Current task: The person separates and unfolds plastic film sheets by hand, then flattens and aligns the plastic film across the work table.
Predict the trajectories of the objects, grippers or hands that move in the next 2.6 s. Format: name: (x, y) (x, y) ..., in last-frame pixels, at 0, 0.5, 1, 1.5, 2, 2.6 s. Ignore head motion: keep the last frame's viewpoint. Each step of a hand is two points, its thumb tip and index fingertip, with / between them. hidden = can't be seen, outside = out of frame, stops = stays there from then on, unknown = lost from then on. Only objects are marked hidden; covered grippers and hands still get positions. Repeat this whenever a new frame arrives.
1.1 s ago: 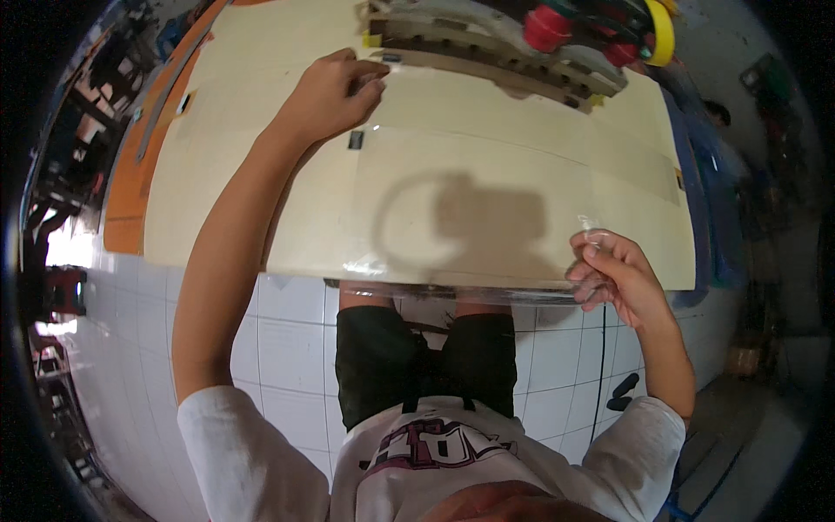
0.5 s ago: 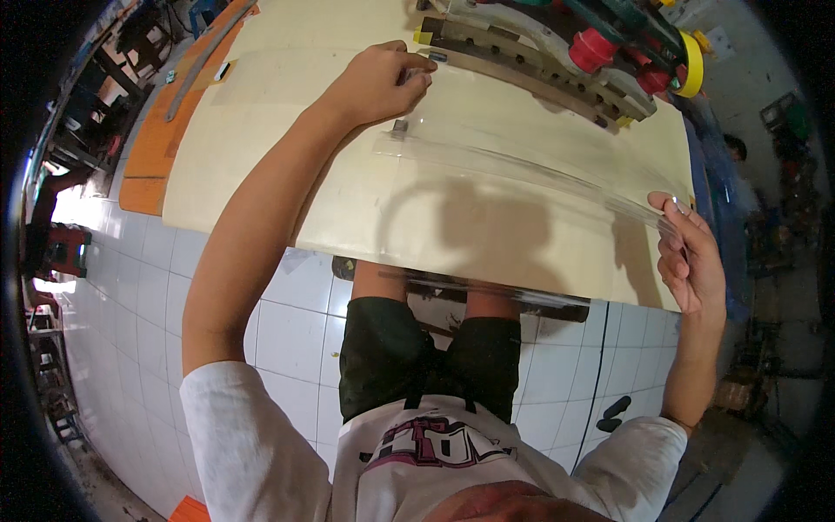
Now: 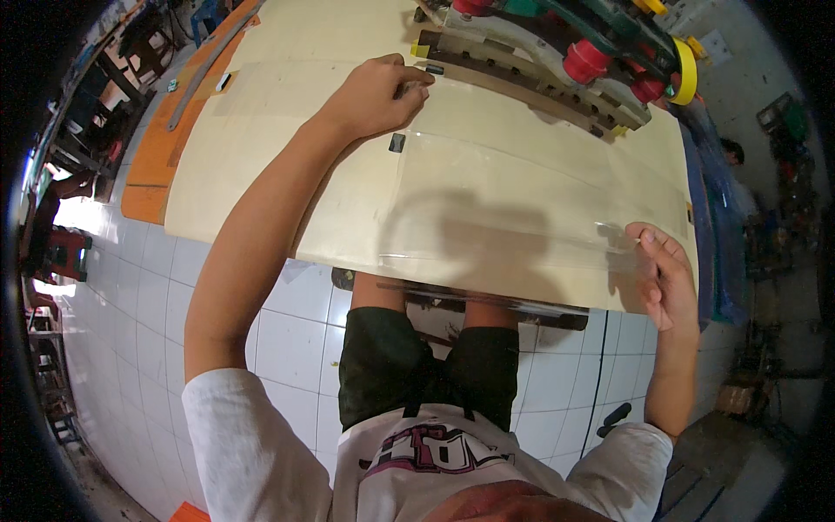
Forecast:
clear plastic film sheet: (509, 231) (499, 228) (494, 231) (494, 230) (492, 235) (494, 241)
left hand: (420, 89)/(426, 77) (404, 81)/(413, 75) (416, 89)/(419, 82) (415, 94)/(422, 86) (415, 96)/(416, 86) (423, 98)/(414, 86)
right hand: (649, 228)/(629, 232) (628, 249)/(605, 249) (620, 255)/(597, 255) (622, 246)/(605, 234) (609, 169)/(603, 158) (609, 173)/(604, 165)

